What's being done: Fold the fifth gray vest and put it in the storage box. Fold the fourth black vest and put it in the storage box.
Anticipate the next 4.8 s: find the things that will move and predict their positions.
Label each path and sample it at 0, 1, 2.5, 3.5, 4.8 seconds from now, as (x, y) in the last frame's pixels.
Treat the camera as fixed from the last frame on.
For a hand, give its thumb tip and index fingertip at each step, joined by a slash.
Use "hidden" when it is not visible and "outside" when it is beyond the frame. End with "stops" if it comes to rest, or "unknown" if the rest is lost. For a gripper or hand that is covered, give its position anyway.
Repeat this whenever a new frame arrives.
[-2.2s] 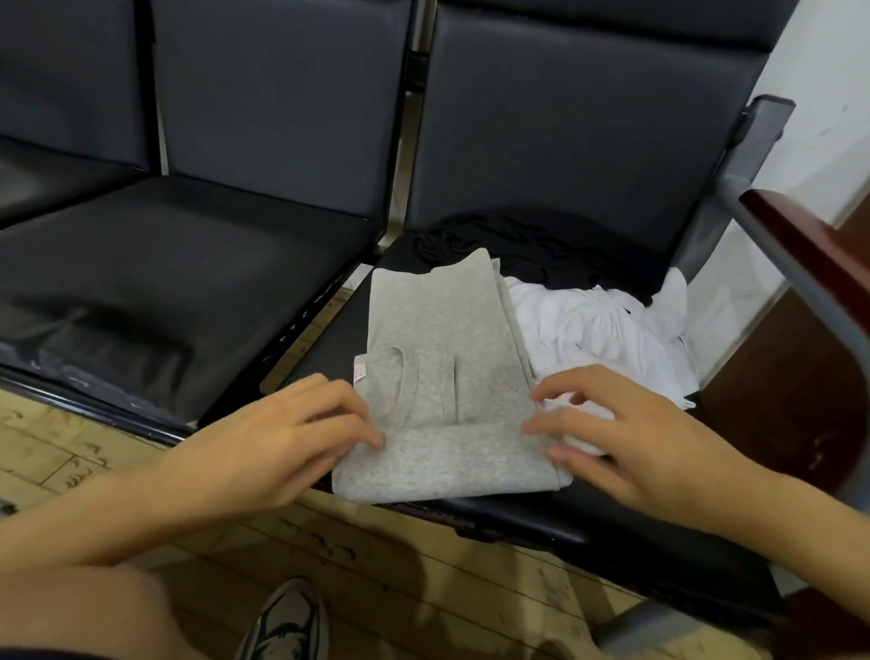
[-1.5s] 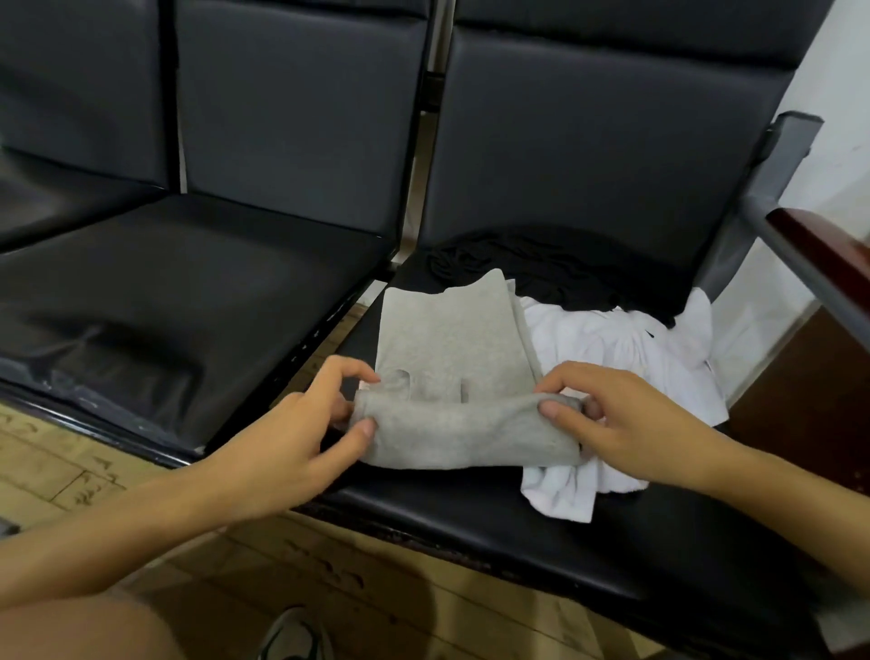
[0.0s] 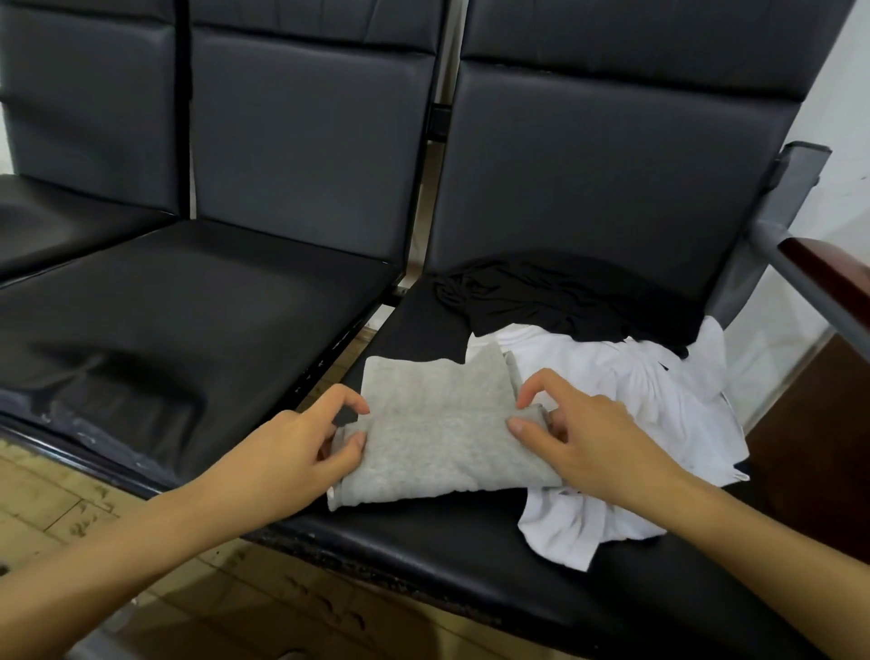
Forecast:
gray vest: (442, 438) (439, 451) outside outside hidden
left hand: (367, 440)/(372, 416) (368, 437)/(382, 402) outside outside (521, 413)/(550, 362)
right hand: (510, 423)/(522, 415) (516, 419)/(502, 396) outside outside (622, 369)/(612, 335)

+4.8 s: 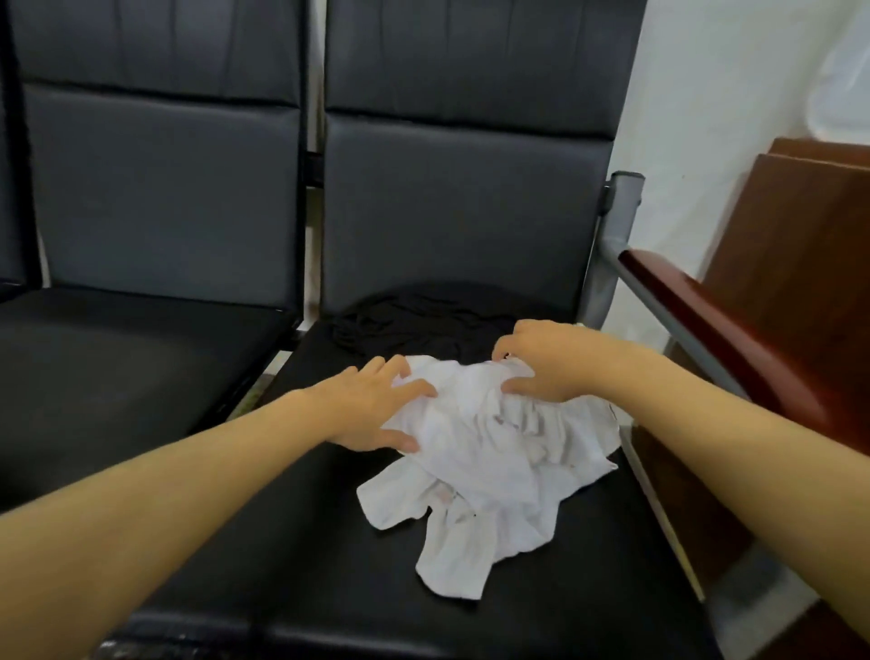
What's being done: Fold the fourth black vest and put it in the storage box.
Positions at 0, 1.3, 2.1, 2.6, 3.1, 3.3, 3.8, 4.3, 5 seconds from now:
black vest: (428, 327) (412, 294) (412, 315) (415, 306) (363, 273) (365, 257) (362, 233) (374, 219) hidden
left hand: (417, 445)/(440, 389) (392, 161)/(406, 171) (401, 115)/(408, 119) (368, 103)/(372, 107) outside outside outside outside unknown
right hand: (500, 387)/(491, 355) (428, 238)/(433, 227) (463, 79)/(465, 131) (461, 122)/(457, 160) (480, 173)/(493, 168) (530, 67)/(546, 74) outside/(536, 26) outside unknown

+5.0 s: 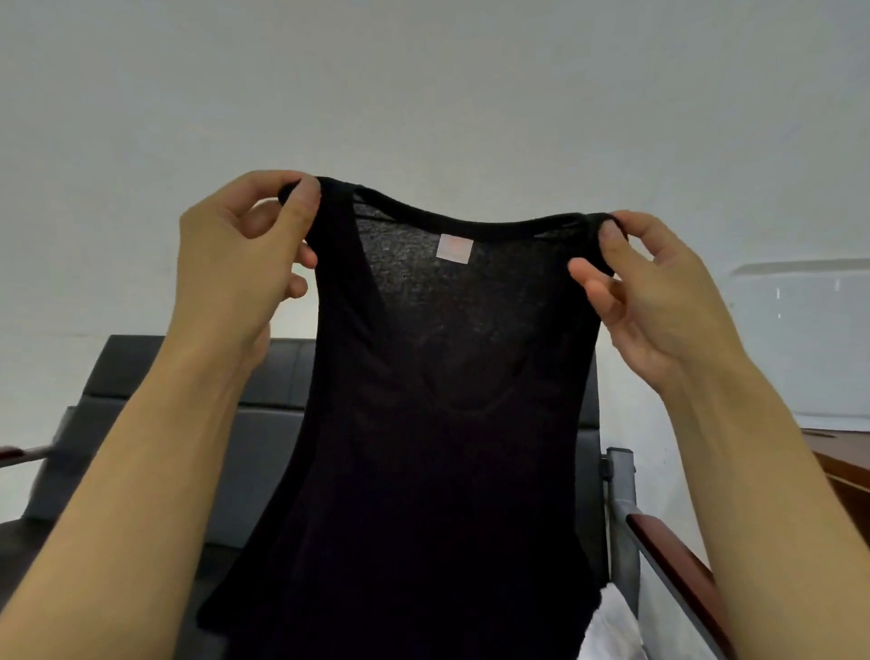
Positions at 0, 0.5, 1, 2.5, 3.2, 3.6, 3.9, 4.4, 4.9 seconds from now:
black vest: (442, 469) (474, 510) (479, 551) (500, 564) (456, 544) (452, 532) (452, 552) (430, 557) (409, 563)
left hand: (312, 184)/(317, 187) (391, 295)/(390, 307) (450, 395)/(442, 398) (481, 525)/(494, 514) (433, 492)/(454, 495) (430, 467)/(437, 473) unknown
right hand: (607, 226)/(601, 216) (563, 314)/(563, 315) (497, 399)/(497, 403) (514, 397)/(506, 399) (558, 372)/(545, 374) (558, 374)/(545, 372) (544, 395)/(529, 392) (495, 464)/(487, 469) (475, 537)/(464, 514)

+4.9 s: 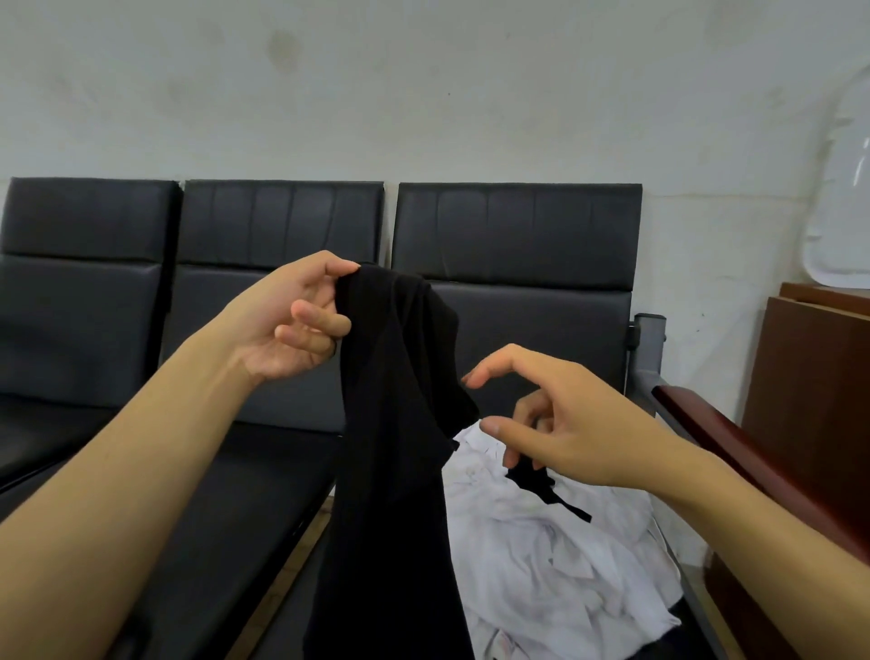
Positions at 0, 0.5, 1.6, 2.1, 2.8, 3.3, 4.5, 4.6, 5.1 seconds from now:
black vest: (391, 456) (388, 468) (417, 436) (450, 390) (450, 401) (482, 396) (394, 438) (398, 445) (366, 454)
left hand: (355, 271)/(338, 288) (351, 275)/(335, 290) (307, 253)/(339, 284) (381, 310)/(355, 315) (340, 272)/(346, 271) (372, 265)/(356, 281) (371, 262)/(372, 246) (354, 265)/(348, 261) (297, 323)/(287, 323)
right hand: (488, 422)/(473, 391) (459, 461)/(433, 424) (472, 240)/(492, 308) (492, 90)/(512, 154) (579, 127)/(582, 160) (604, 188)/(595, 208) (519, 304)/(494, 278) (520, 299)/(494, 284) (450, 295)/(439, 300)

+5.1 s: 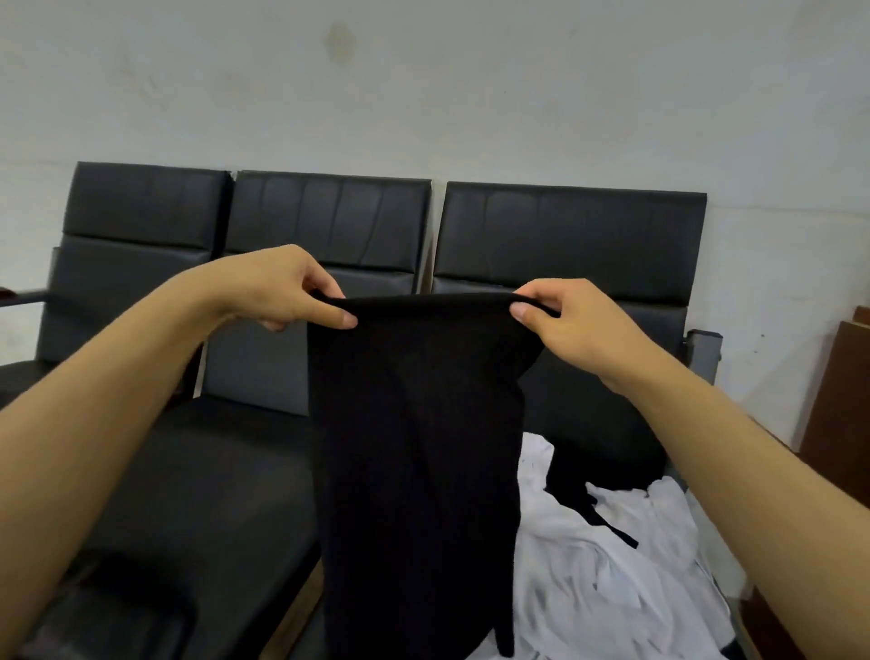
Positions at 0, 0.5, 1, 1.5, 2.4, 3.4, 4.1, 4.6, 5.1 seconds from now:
black vest: (419, 463) (270, 309) (205, 577) (189, 587) (185, 605) (199, 588) (181, 592) (185, 599) (155, 602)
left hand: (357, 325)/(345, 324) (223, 246)/(210, 244) (159, 613)/(154, 628) (142, 638)/(143, 641) outside/(154, 634) (120, 630)/(109, 656) outside/(152, 602) (108, 615)/outside (115, 601)/(100, 580)
right hand: (511, 306)/(500, 310) (377, 251)/(370, 249) (335, 528)/(332, 540) (292, 586)/(297, 583) (312, 608)/(290, 597) (317, 521)/(317, 514) (307, 546)/(292, 530) (301, 509)/(333, 548) (257, 521)/(268, 484)

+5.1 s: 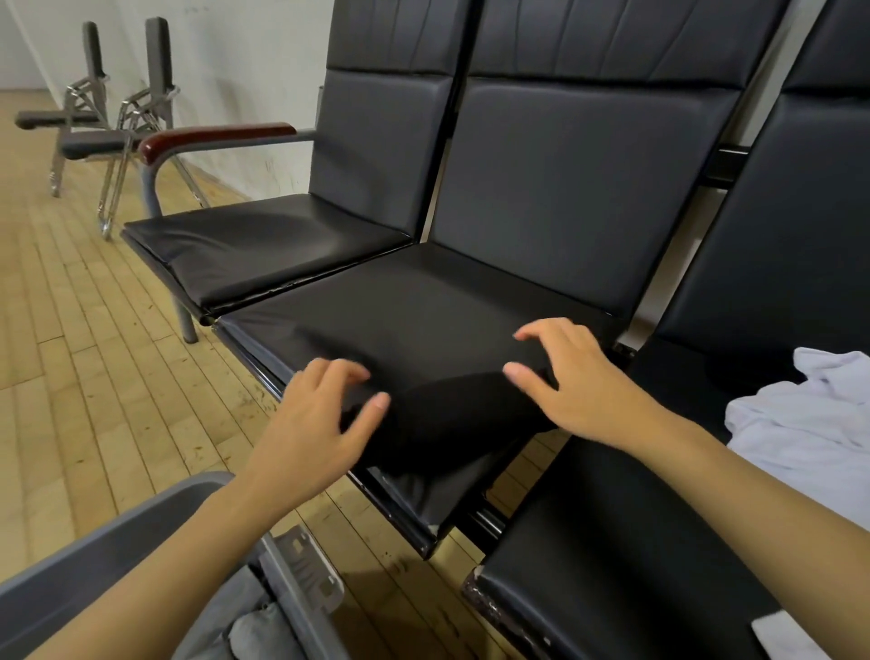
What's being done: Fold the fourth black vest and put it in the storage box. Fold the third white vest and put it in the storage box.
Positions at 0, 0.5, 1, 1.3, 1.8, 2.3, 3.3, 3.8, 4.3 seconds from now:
black vest: (449, 415) (365, 456) outside outside outside outside hidden hidden hidden
left hand: (386, 397)/(372, 374) (350, 457)/(368, 419) (75, 631)/(120, 573) outside outside outside outside outside outside
right hand: (507, 367)/(515, 334) (443, 475)/(415, 401) outside/(121, 607) outside outside outside outside outside outside

